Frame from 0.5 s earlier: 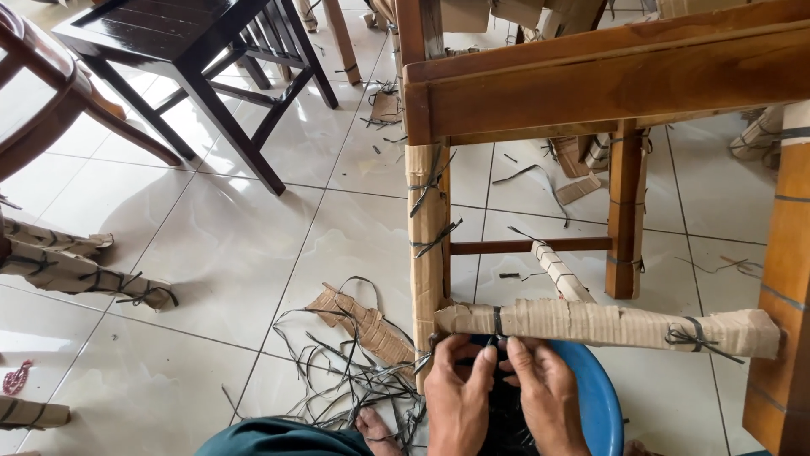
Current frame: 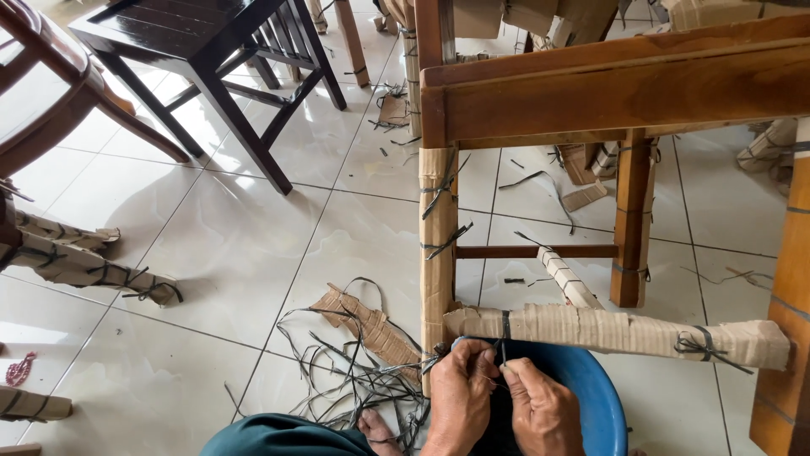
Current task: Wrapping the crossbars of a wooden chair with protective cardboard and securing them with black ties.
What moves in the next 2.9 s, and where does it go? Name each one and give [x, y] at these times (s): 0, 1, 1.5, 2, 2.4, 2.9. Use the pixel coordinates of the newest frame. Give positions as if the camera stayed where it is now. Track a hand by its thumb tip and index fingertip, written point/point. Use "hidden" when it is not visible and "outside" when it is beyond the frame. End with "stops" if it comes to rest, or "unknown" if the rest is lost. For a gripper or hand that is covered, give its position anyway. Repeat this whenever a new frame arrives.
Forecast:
left hand: [488, 352]/[496, 357] [481, 351]/[487, 357] [486, 360]/[490, 366] [470, 353]/[477, 352] [476, 343]/[482, 352] [471, 353]/[480, 351]
right hand: [507, 372]/[505, 374] [516, 387]/[507, 388] [537, 372]/[529, 368] [539, 361]/[546, 357] [543, 359]/[539, 364] [531, 382]/[508, 354]

